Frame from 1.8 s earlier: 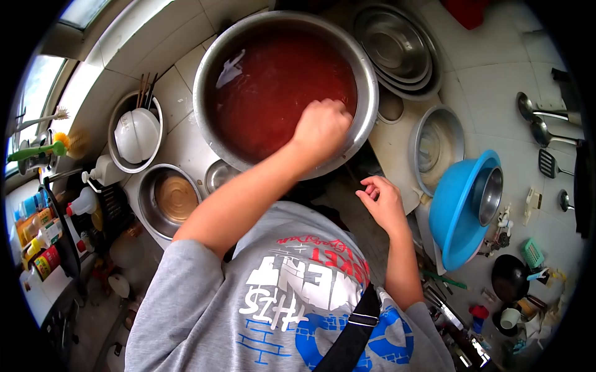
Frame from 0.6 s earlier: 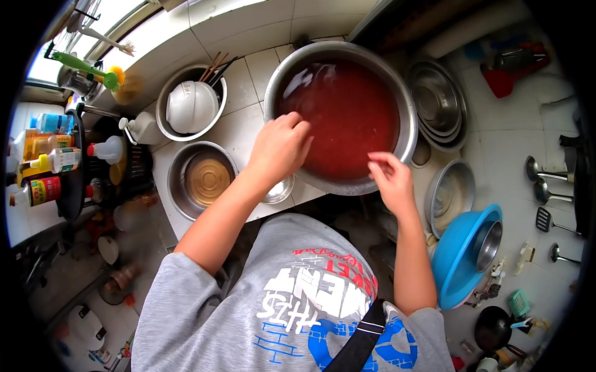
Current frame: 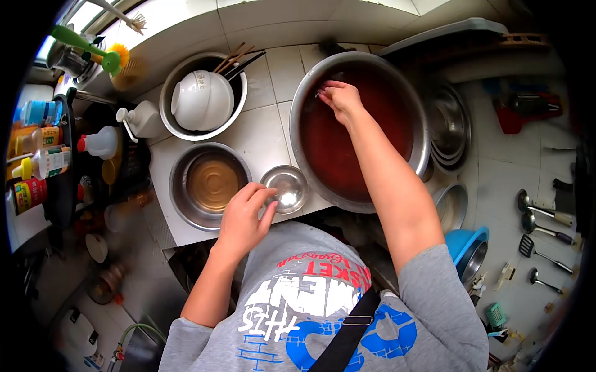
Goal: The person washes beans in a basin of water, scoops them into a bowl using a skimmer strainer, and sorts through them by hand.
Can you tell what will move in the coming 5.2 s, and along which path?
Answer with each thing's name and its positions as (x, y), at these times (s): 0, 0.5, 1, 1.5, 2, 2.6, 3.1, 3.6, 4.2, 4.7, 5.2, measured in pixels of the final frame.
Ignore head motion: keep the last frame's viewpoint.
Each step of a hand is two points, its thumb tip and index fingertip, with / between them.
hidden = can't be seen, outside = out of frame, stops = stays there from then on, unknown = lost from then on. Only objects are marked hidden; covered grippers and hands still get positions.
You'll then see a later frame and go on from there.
left hand: (274, 203)/(273, 193) (268, 198)/(268, 188) (271, 197)/(271, 187) (307, 200)/(308, 190) (353, 214)/(359, 207) (376, 229)/(382, 222) (371, 224)/(376, 217) (385, 217)/(395, 203) (382, 232)/(387, 229) (377, 238)/(383, 233) (382, 239)/(391, 234)
right hand: (323, 88)/(322, 81) (321, 88)/(319, 81) (321, 90)/(319, 85) (428, 165)/(424, 139) (464, 242)/(473, 232) (456, 270)/(464, 267) (440, 260)/(438, 258) (411, 242)/(415, 240) (406, 236)/(407, 231) (411, 238)/(408, 232) (389, 241)/(393, 234)

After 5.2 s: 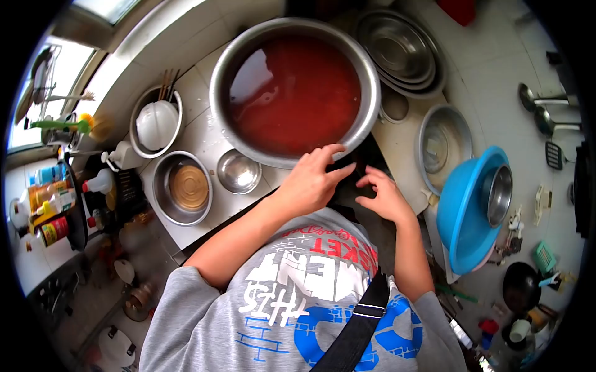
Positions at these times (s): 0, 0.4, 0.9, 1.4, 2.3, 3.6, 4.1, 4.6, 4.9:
metal mesh skimmer strainer: hidden hidden hidden hidden hidden (347, 65) (322, 73) (283, 93) (290, 100)
left hand: (334, 188)/(340, 178) (218, 138)/(216, 129) unknown
right hand: (362, 192)/(365, 182) (346, 154)/(352, 144) (290, 137)/(298, 137) (257, 141)/(261, 139) (264, 150)/(268, 146) (375, 119)/(376, 113) (346, 123)/(346, 123) (320, 136)/(313, 138) (336, 143)/(329, 137)

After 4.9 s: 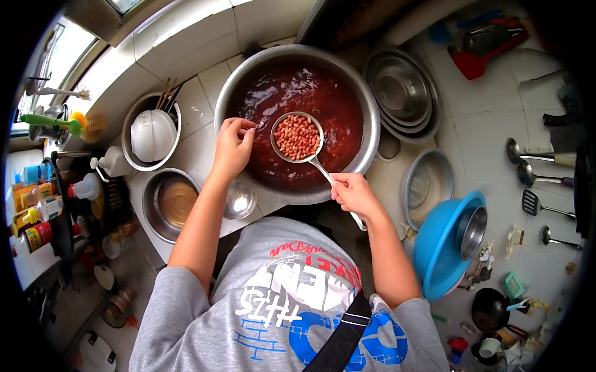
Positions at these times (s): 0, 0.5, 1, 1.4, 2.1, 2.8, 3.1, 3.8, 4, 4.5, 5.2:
metal mesh skimmer strainer: (297, 137) (314, 139) (310, 139) (313, 143) (320, 150) (340, 171) (342, 170) (347, 139) (325, 143) (167, 224) (137, 299)
wide stainless steel bowl: (399, 90) (399, 90) (399, 90) (399, 90) (399, 90) (406, 97) (408, 100) (263, 182) (153, 274) (150, 298) (147, 300)
scoop of red beans: (297, 137) (315, 139) (312, 138) (318, 141) (317, 147) (314, 166) (315, 165) (340, 129) (324, 133) (175, 211) (143, 280)
left hand: (252, 129)/(252, 126) (250, 149)/(253, 144) (233, 155)/(234, 149) (236, 167)/(237, 161) (265, 139)/(267, 134) (397, 128)/(394, 121) (399, 120)/(401, 117) (231, 270)/(236, 273) (176, 313)/(175, 313) (174, 314)/(172, 313) (174, 317)/(167, 314)
right hand: (334, 184)/(327, 175) (349, 199)/(341, 188) (346, 202)/(338, 189) (345, 202)/(336, 193) (349, 210)/(342, 199) (354, 213)/(351, 214) (360, 211)/(357, 214) (373, 189)/(362, 190) (358, 191)/(346, 190) (229, 266)/(224, 249) (164, 299)/(164, 296)

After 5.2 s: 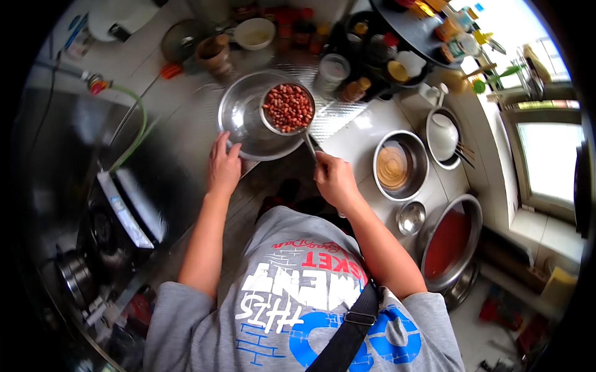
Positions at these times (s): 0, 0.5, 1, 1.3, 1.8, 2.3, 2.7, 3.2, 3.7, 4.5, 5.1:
metal mesh skimmer strainer: (288, 108) (276, 98) (280, 91) (281, 88) (278, 83) (284, 84) (295, 90) (285, 96) (280, 97) (301, 93) (322, 85)
scoop of red beans: (288, 108) (280, 103) (273, 107) (264, 111) (258, 113) stops
left hand: (236, 157)/(238, 146) (237, 154)/(233, 144) (234, 151)/(230, 143) (234, 149)/(230, 142) (234, 148)/(230, 142) (235, 147)/(231, 141) (237, 146)/(234, 140) (242, 144)/(239, 138) (253, 139)/(252, 134) (259, 142)/(254, 131) (257, 172)/(254, 156)
right hand: (320, 165)/(315, 161) (309, 151)/(306, 139) (308, 150)/(306, 135) (310, 149)/(307, 130) (311, 147)/(304, 119) (315, 150)/(307, 126) (313, 162)/(311, 147) (316, 160)/(313, 141) (314, 159)/(307, 137) (321, 165)/(321, 146) (321, 157)/(320, 153)

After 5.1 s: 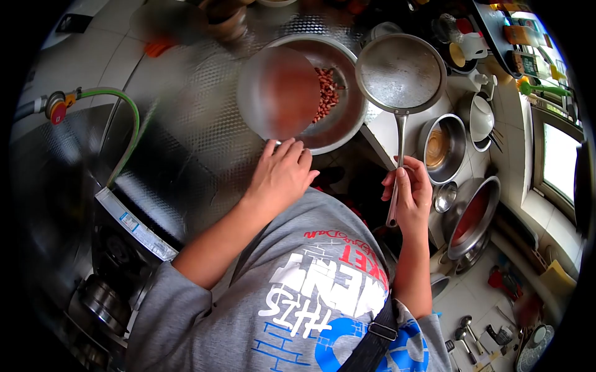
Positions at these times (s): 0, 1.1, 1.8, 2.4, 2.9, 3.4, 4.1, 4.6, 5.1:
metal mesh skimmer strainer: (400, 73) (392, 81) (388, 81) (386, 81) (385, 82) (383, 81) (381, 81) hidden hidden
left hand: (314, 175)/(306, 153) (280, 107)/(282, 109) (280, 107)/(282, 110) (281, 109)/(279, 111) (278, 110)/(276, 113) (283, 111)/(282, 108) (292, 102)/(291, 104) (290, 99)/(291, 101) (280, 100)/(301, 103)

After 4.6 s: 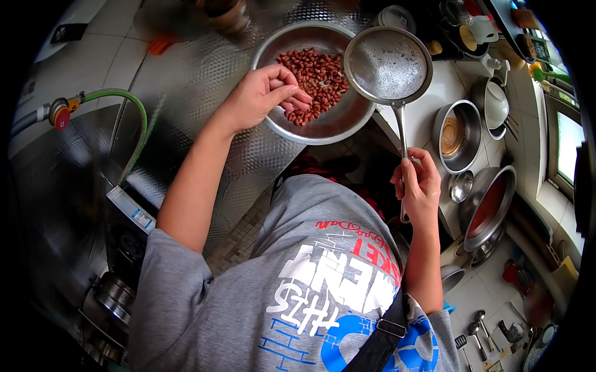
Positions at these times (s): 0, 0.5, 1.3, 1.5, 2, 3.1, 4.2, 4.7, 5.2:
metal mesh skimmer strainer: hidden hidden (415, 81) (449, 103) (506, 214) (504, 255) (498, 225) (496, 232) (495, 229)
left hand: (296, 87)/(298, 89) (285, 88)/(308, 91) (353, 167)/(363, 163) (372, 169)/(377, 164) (447, 136)/(447, 128) (440, 133)/(443, 123) (478, 203)/(485, 193) (482, 214)/(484, 194) (468, 214)/(466, 213)

